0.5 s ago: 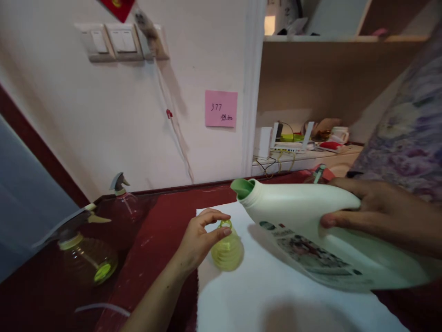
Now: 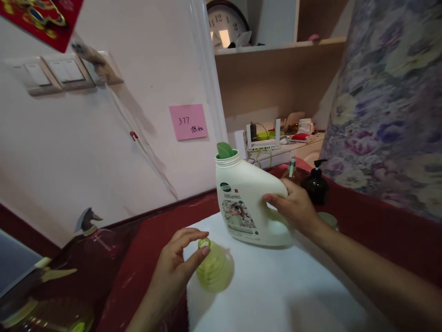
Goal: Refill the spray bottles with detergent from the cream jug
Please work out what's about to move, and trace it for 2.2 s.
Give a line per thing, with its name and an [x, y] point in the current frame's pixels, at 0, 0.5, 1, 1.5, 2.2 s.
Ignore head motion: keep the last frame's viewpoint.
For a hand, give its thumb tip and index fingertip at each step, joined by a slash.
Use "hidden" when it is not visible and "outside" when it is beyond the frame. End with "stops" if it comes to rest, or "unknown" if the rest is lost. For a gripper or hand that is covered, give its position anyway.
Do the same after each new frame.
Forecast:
left hand: [209, 245]/[209, 237] [203, 242]/[203, 233] [156, 223]/[159, 237] [46, 327]/outside outside
right hand: [260, 195]/[269, 193] [256, 199]/[261, 195] [290, 209]/[289, 202] outside outside

